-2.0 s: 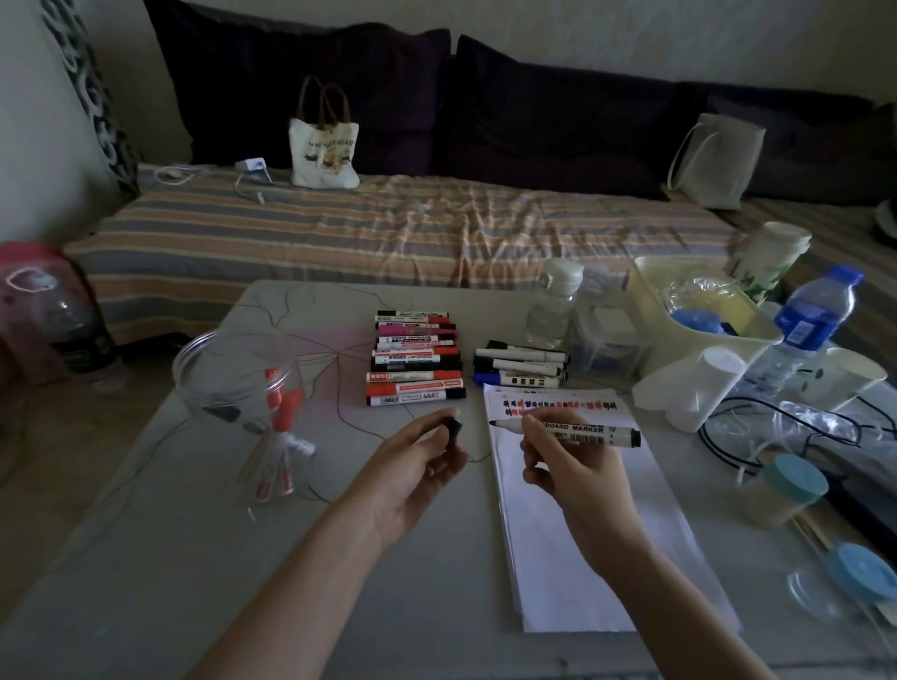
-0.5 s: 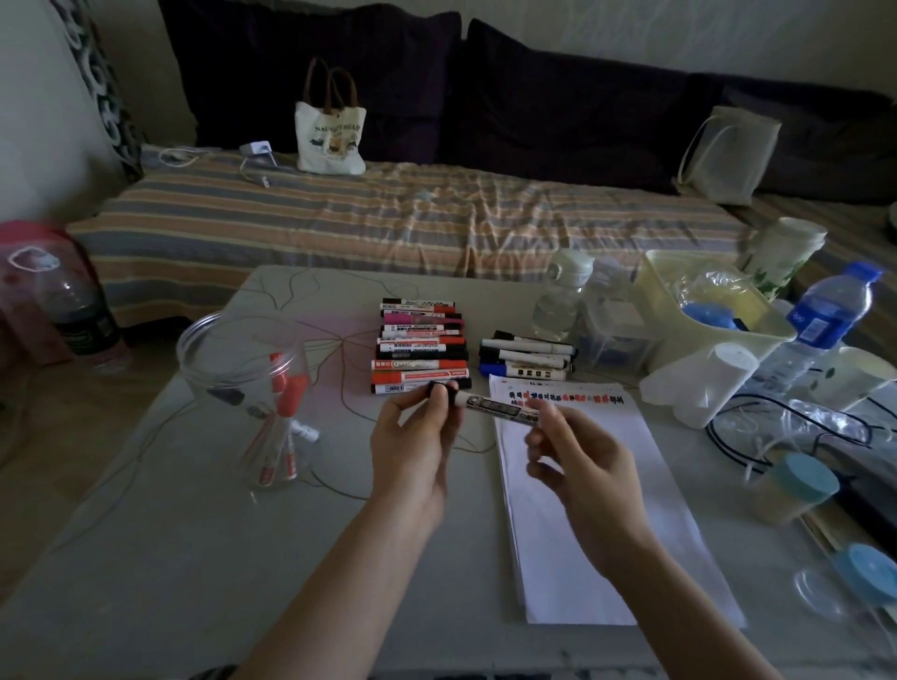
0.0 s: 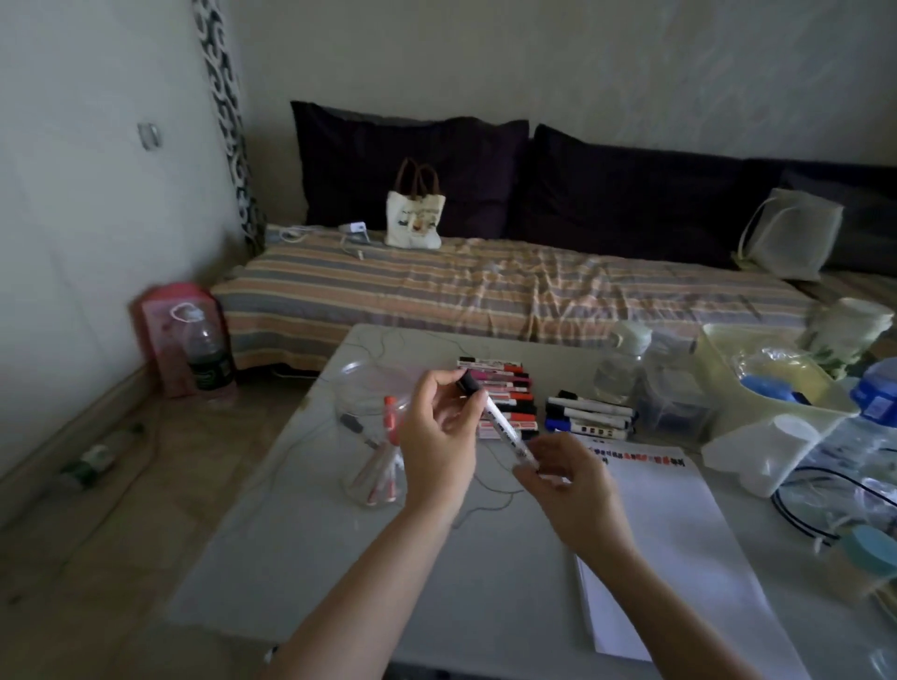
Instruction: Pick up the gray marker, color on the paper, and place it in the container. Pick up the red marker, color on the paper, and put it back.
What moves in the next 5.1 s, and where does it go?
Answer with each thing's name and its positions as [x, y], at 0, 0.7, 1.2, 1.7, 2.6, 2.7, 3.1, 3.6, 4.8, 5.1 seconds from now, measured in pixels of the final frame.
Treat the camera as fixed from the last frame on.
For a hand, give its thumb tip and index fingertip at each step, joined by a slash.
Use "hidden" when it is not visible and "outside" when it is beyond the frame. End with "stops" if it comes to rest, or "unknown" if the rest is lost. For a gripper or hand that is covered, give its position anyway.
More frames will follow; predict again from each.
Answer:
gray whiteboard marker: [499, 419] [426, 439] [376, 452] stops
black marker cap: [468, 384] [421, 412] [389, 431] stops
red marker: [513, 425] [513, 425] [513, 425] [486, 408] [602, 491] [616, 498] [660, 461] [713, 446] [653, 435] [652, 437]
red marker cap: [467, 426] [467, 426] [467, 426] [469, 409] [575, 480] [521, 450] [546, 506] hidden [540, 462] [540, 463]
left hand: [481, 394]/[468, 378] [430, 375]/[423, 370] [499, 507]/[487, 479] [499, 487]/[491, 467] [557, 462]/[567, 466] [519, 437]/[525, 443] [548, 500]/[559, 507] [560, 504]/[586, 482] [589, 497]/[569, 455] [589, 496]/[570, 456]
right hand: [513, 469]/[524, 449] [529, 473]/[520, 464] [522, 443]/[516, 425] [491, 417]/[503, 412] [587, 493]/[592, 526] [599, 501]/[607, 529] [654, 482]/[635, 468] [680, 461]/[669, 469] [620, 450]/[623, 457] [618, 450]/[621, 456]

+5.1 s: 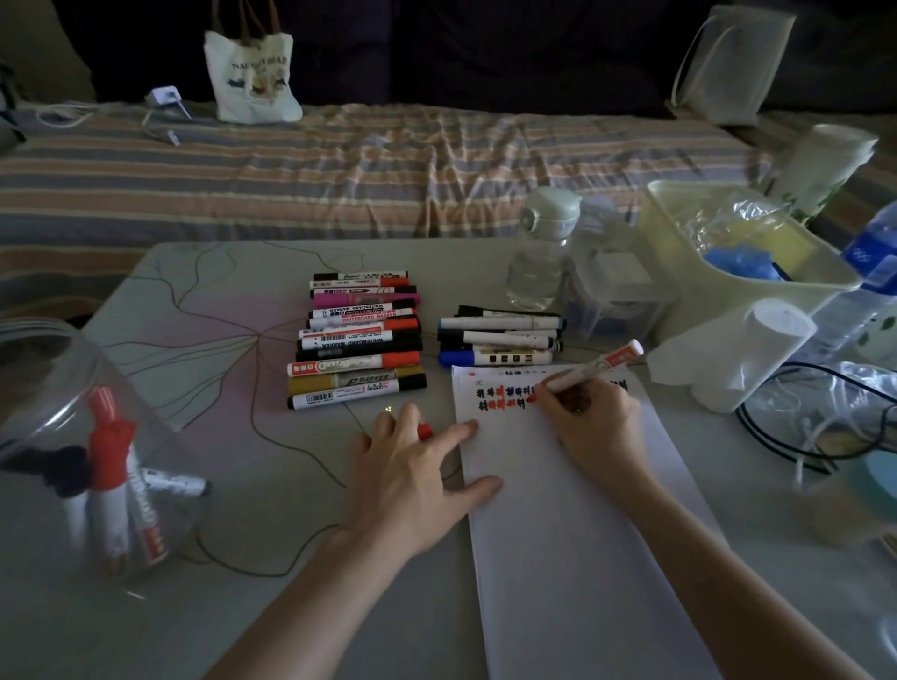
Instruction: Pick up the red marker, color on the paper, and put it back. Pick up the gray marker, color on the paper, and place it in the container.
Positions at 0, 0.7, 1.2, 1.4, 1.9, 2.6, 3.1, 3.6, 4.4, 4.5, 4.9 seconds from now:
red marker: [587, 370] [588, 373] [601, 365] [628, 339] [602, 425] [564, 436] [508, 419] [531, 371] [506, 369] stops
red marker cap: [425, 432] [424, 431] [437, 441] [443, 445] [459, 457] [483, 453] [446, 431] [487, 373] [469, 370] stops
gray whiteboard marker: [356, 391] [356, 391] [356, 391] [356, 391] [356, 391] [356, 391] [356, 391] [356, 391] [375, 405] [373, 404] [527, 479]
black marker cap: [412, 381] [412, 381] [412, 381] [412, 381] [412, 381] [412, 381] [412, 381] [412, 381] [432, 391] [431, 401] [429, 411]
left hand: [499, 472]/[472, 407] [500, 472]/[471, 406] [446, 428]/[436, 399] [422, 423]/[438, 408] [443, 471]/[437, 459] [459, 464]/[461, 454] [434, 452]/[424, 431] [375, 439]/[382, 395] [337, 412]/[335, 404] [347, 395]/[344, 391] [519, 518]/[516, 455]
right hand: [541, 385]/[545, 392] [543, 387]/[546, 393] [550, 380]/[554, 386] [563, 352]/[565, 361] [540, 438]/[532, 443] [495, 456]/[494, 462] [556, 402]/[526, 435] [554, 374]/[549, 359] [505, 387]/[500, 361] [502, 407]/[496, 370] [510, 496]/[496, 473]

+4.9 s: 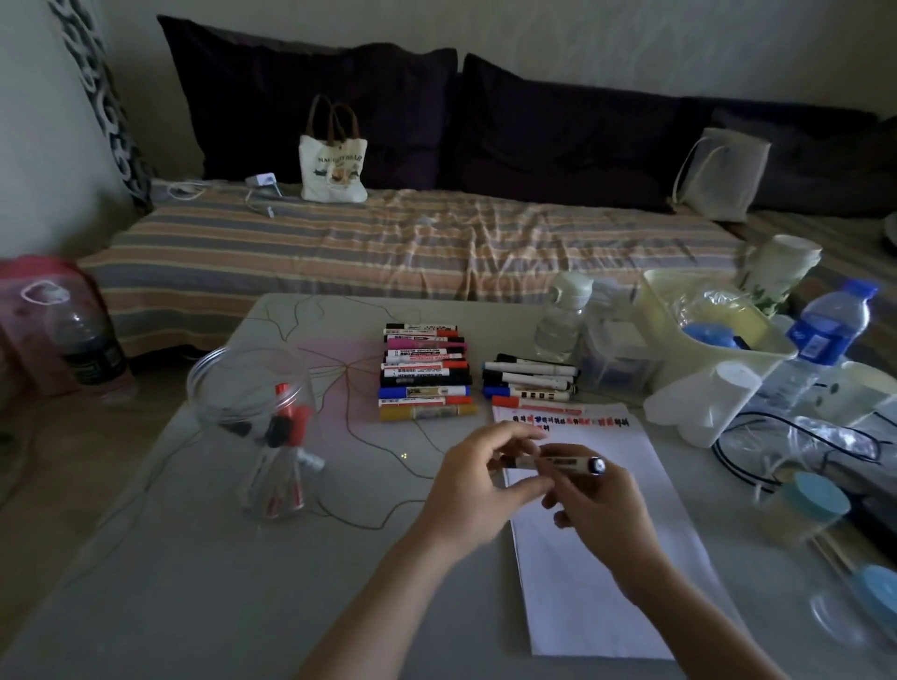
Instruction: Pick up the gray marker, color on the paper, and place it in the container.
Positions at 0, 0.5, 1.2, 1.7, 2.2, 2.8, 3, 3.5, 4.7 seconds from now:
gray whiteboard marker: [554, 463] [517, 445] [516, 468] [559, 449] [640, 453] [607, 399] [604, 401] [602, 401] [621, 397]
black marker cap: [481, 424] [483, 431] [476, 451] [472, 464] hidden hidden hidden hidden [469, 463]
left hand: [550, 477]/[549, 438] [477, 429]/[491, 433] [479, 434]/[486, 436] [492, 463]/[486, 454] [533, 488]/[528, 440] [536, 494]/[526, 451] [537, 493]/[527, 450] [536, 493]/[527, 451] [485, 471]/[492, 439]
right hand: [542, 471]/[534, 456] [552, 451]/[525, 439] [516, 468]/[520, 491] [568, 462]/[544, 445] [606, 433]/[596, 444] [564, 409]/[568, 427] [561, 411]/[564, 429] [563, 410]/[568, 430] [572, 405]/[574, 424]

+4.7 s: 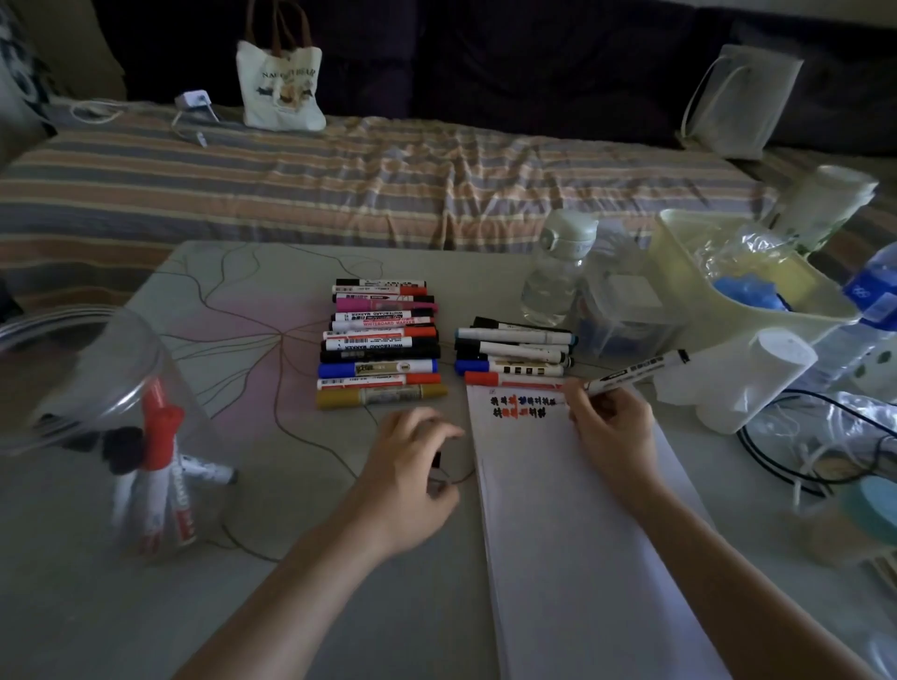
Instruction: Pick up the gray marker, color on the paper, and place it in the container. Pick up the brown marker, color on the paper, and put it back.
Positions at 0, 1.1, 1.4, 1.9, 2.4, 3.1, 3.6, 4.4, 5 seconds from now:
gray whiteboard marker: [631, 374] [560, 470] [565, 465] [556, 470] [546, 472] [291, 469] outside [160, 488] [160, 488]
black marker cap: [436, 458] [425, 462] [442, 458] [449, 453] [445, 453] [230, 395] outside [123, 447] [123, 447]
golden-brown marker: [381, 395] [381, 395] [381, 395] [381, 395] [381, 395] [381, 395] [381, 395] [381, 395] [387, 421]
golden-brown marker cap: [338, 398] [338, 398] [338, 398] [338, 398] [338, 398] [338, 398] [338, 398] [338, 398] [350, 418]
left hand: [454, 474]/[464, 431] [398, 469]/[395, 466] [418, 463]/[417, 458] [430, 455]/[425, 456] [443, 464]/[425, 461] [200, 435]/[147, 419] outside [373, 475]/[362, 436] [362, 455]/[352, 442]
right hand: [568, 385]/[570, 409] [487, 464]/[468, 497] [487, 460]/[474, 485] [480, 470]/[470, 475] [482, 470]/[467, 468] [334, 556]/[349, 533] [184, 473]/[198, 446] [448, 435]/[434, 403] [397, 424]/[404, 419]

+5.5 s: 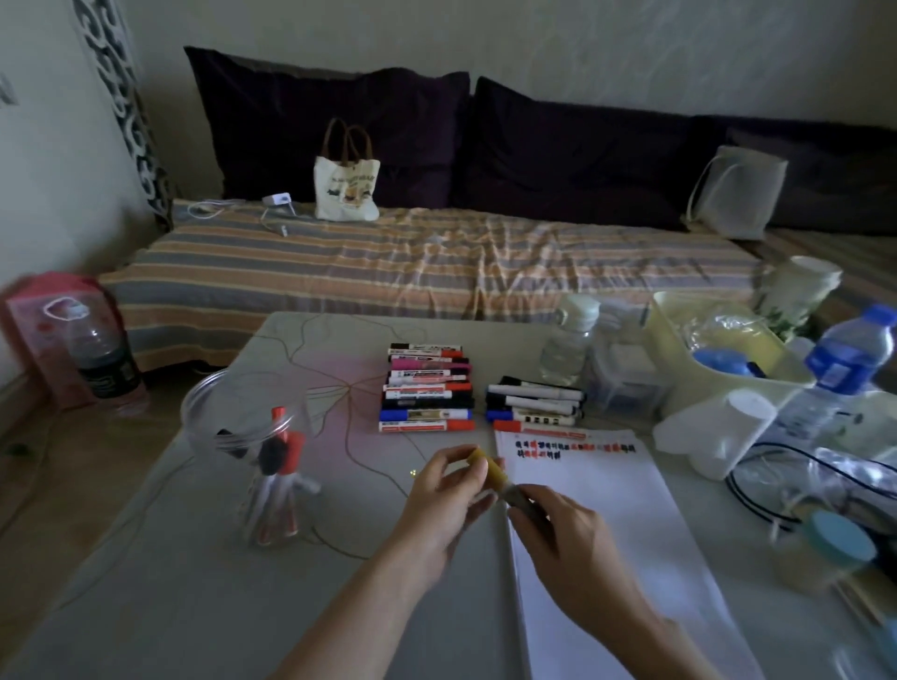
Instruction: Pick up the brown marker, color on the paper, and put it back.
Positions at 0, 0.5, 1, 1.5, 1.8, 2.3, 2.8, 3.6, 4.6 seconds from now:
golden-brown marker: [510, 491] [536, 485] [635, 486] [626, 421] [615, 425] [613, 426] [611, 429] [644, 425] [590, 477]
left hand: [485, 463]/[485, 456] [478, 452]/[482, 451] [508, 483]/[505, 471] [536, 502]/[532, 475] [537, 504]/[531, 474] [538, 503]/[533, 473] [539, 503]/[533, 474] [474, 480]/[480, 460] [488, 461]/[489, 461]
right hand: [512, 504]/[505, 497] [538, 503]/[545, 504] [634, 477]/[614, 442] [587, 432]/[589, 449] [584, 433]/[590, 452] [578, 439]/[585, 453] [577, 440]/[585, 453] [607, 420]/[606, 430] [569, 463]/[560, 465]

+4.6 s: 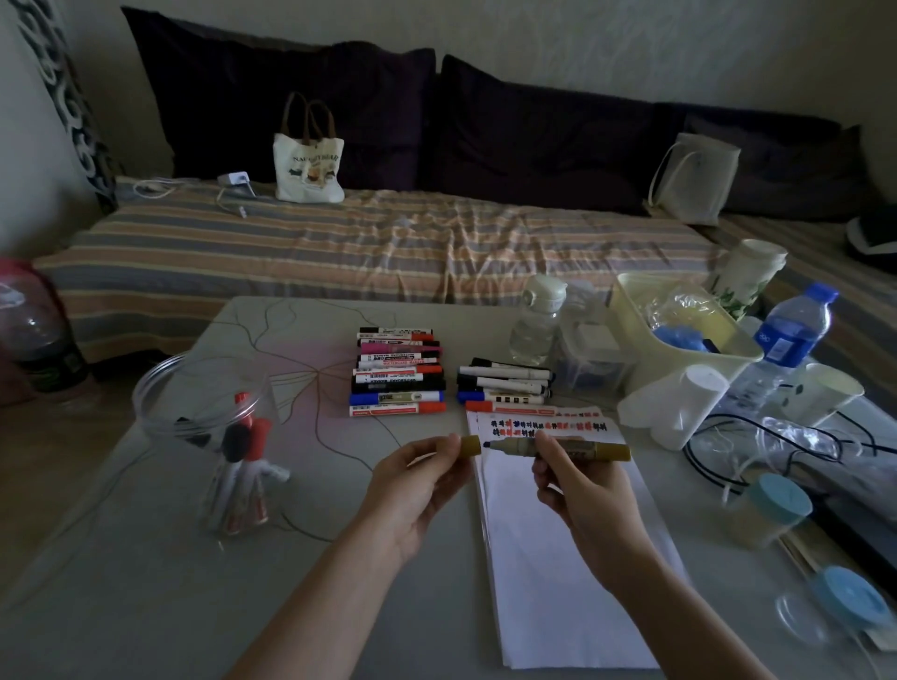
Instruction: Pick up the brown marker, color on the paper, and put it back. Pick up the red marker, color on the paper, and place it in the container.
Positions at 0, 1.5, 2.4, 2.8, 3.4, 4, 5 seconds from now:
red marker: [510, 409] [510, 409] [510, 409] [510, 409] [510, 409] [517, 445] [505, 416]
red marker cap: [478, 407] [478, 407] [478, 407] [478, 407] [478, 407] [484, 443] [474, 415]
golden-brown marker: [559, 449] [534, 434] [496, 381] [507, 398] stops
golden-brown marker cap: [468, 446] [493, 430] [471, 377] [479, 394] stops
stack of white paper with scribbles: [573, 526] [573, 526] [573, 526] [573, 526] [574, 525] [583, 569] [577, 567]
left hand: [461, 439]/[461, 439] [489, 445]/[486, 440] [498, 487]/[487, 448] [501, 486]/[494, 458] [509, 502]/[496, 461] [505, 486]/[499, 445] [520, 534]/[496, 452]
right hand: [539, 438]/[530, 440] [563, 445]/[557, 460] [523, 401]/[526, 385] [579, 448]/[597, 404] [603, 455]/[612, 460] [620, 497]/[628, 513] [610, 479]/[638, 501]

